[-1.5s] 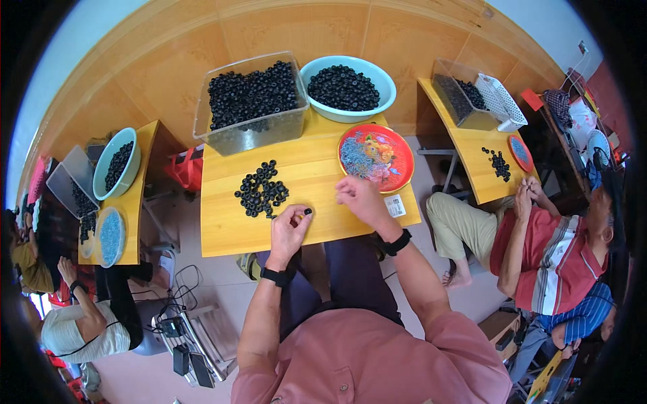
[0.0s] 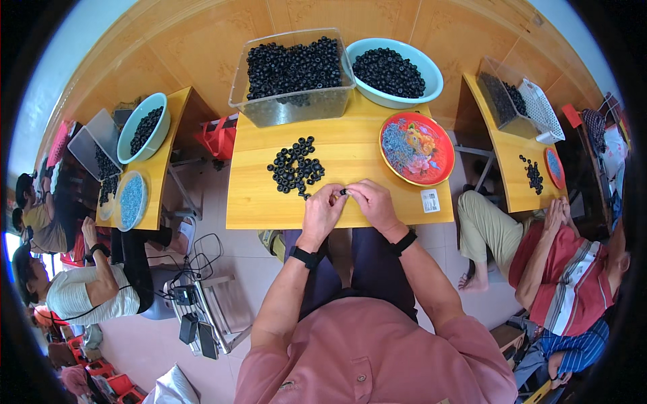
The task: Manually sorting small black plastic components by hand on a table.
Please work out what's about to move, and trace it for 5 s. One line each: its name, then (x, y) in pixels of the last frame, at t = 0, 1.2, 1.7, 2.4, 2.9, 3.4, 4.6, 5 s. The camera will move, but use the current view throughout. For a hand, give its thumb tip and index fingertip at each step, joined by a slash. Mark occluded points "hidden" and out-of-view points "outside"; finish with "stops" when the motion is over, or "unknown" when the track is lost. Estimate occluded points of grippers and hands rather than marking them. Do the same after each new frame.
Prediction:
small black plastic wheel: (343, 192) (350, 197) (353, 202) (345, 194) (347, 194) (344, 195) (343, 200) (346, 202)
small black plastic wheel: hidden hidden (322, 173) (349, 193) (350, 194) (348, 195) hidden hidden
left hand: (345, 196)/(339, 189) (349, 201)/(347, 194) (355, 206)/(352, 198) (348, 199)/(345, 192) (347, 200)/(344, 189) (347, 198)/(342, 191) (351, 202)/(343, 190) (354, 205)/(343, 198)
right hand: (350, 192)/(351, 187) (409, 166)/(409, 164) (330, 171)/(325, 169) (357, 192)/(356, 189) (354, 195)/(353, 191) (353, 193)/(351, 190) (348, 193)/(350, 190) (349, 199)/(351, 196)

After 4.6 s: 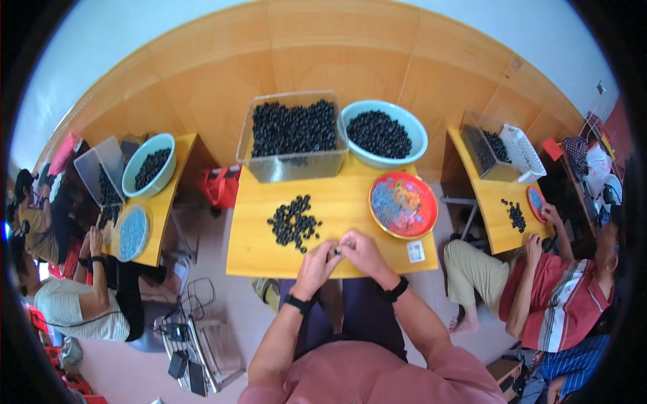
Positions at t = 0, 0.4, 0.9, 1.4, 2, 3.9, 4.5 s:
left hand: (344, 254)/(336, 243) (346, 256)/(336, 250) (347, 259)/(336, 256) (346, 261)/(337, 257) (351, 259)/(339, 260) (340, 254)/(338, 247) (340, 255)/(336, 249)
right hand: (341, 246)/(342, 243) (341, 251)/(343, 248) (341, 255)/(343, 254) (341, 255)/(343, 254) (392, 157)/(396, 142) (352, 246)/(352, 246) (400, 218)/(399, 218)

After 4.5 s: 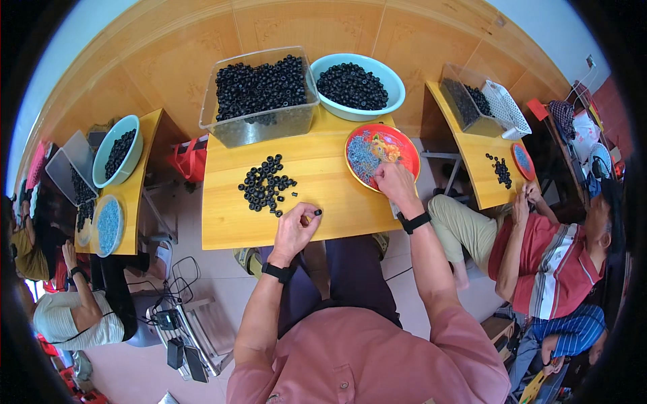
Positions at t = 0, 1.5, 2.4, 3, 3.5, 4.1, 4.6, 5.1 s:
small black plastic wheel: (294, 194) (294, 194) (297, 193) (320, 197) (319, 207) (319, 207) (319, 208) hidden
right hand: (380, 175)/(379, 174) (323, 202)/(322, 200) (301, 193)/(304, 188) (324, 198)/(322, 195) (325, 206)/(322, 202) (325, 206)/(323, 202) (326, 206)/(323, 202) (320, 205)/(317, 202)

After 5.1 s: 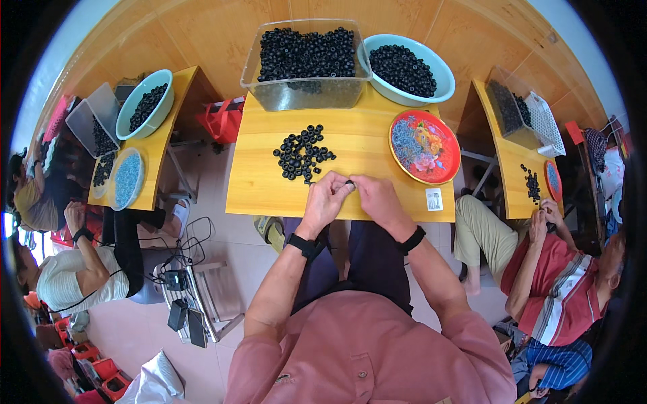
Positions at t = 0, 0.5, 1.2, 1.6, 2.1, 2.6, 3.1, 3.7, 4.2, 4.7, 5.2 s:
small black plastic wheel: (350, 183) (351, 189) (355, 200) (353, 199) hidden hidden hidden hidden hidden hidden hidden
small black plastic wheel: hidden hidden hidden hidden hidden hidden hidden (321, 182) (336, 186) (351, 189) (351, 190)
left hand: (351, 185)/(345, 184) (356, 194)/(351, 181) (364, 204)/(348, 199) (361, 205)/(348, 202) (364, 205)/(350, 201) (364, 205)/(351, 205) (360, 207)/(351, 207) (362, 209)/(353, 210) (354, 194)/(354, 188) stops
right hand: (356, 184)/(353, 181) (357, 185)/(359, 179) (357, 200)/(360, 197) (354, 200)/(356, 198) (386, 167)/(385, 160) (340, 166)/(338, 160) (335, 172)/(332, 168) (331, 180)/(323, 178) (356, 189)/(353, 183) (381, 173)/(379, 172) (418, 162)/(419, 162)

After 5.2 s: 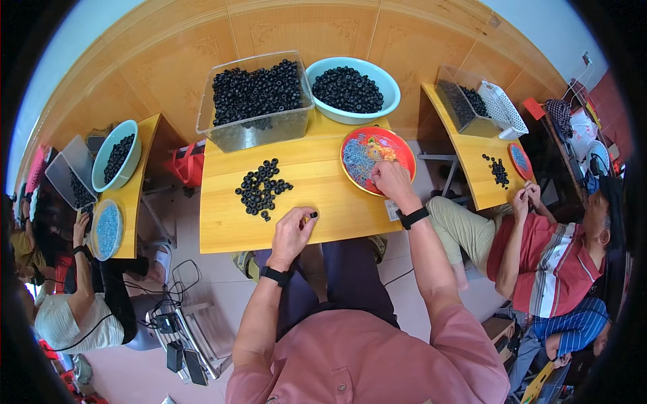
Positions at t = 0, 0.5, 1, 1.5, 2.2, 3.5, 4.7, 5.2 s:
small black plastic wheel: (313, 214) (309, 208) (305, 205) (304, 205) (307, 207) (306, 207) (273, 216) (256, 210)
left hand: (315, 218)/(311, 212) (311, 212)/(307, 207) (307, 210)/(303, 204) (307, 209)/(303, 204) (310, 211)/(305, 206) (310, 209)/(305, 204) (277, 218)/(271, 213) (262, 211)/(256, 207)
right hand: (376, 175)/(376, 175) (346, 187)/(344, 182) (314, 212)/(312, 205) (311, 214)/(313, 207) (317, 203)/(317, 198) (311, 208)/(313, 202) (295, 223)/(298, 216) (281, 214)/(287, 209)

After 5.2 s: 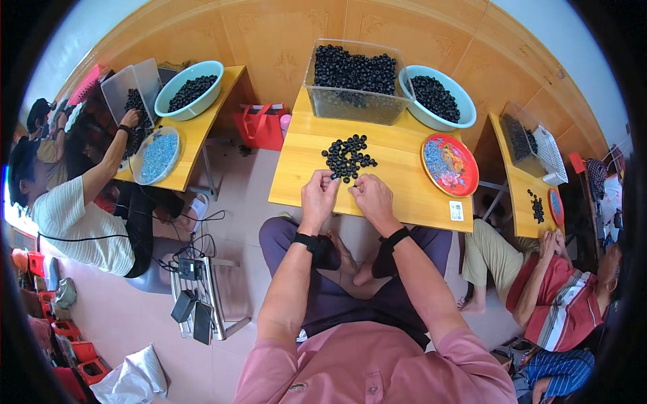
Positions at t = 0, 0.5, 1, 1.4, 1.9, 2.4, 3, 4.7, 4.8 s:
small black plastic wheel: (333, 177) (345, 179) (370, 182) (371, 183) (369, 184) (371, 187) (375, 191) hidden hidden
left hand: (338, 179)/(332, 174) (347, 183)/(342, 179) (371, 186)/(368, 180) (372, 187)/(370, 180) (369, 189)/(367, 184) (372, 190)/(369, 189) (377, 196)/(374, 184) (382, 196)/(369, 194) (381, 193)/(369, 195)
right hand: (354, 188)/(360, 185) (381, 180)/(378, 176) (380, 180)/(379, 177) (381, 183)/(379, 179) (379, 185)/(375, 180) (379, 188)/(375, 182) (379, 190)/(380, 188) (438, 145)/(441, 136) (458, 117)/(464, 101)

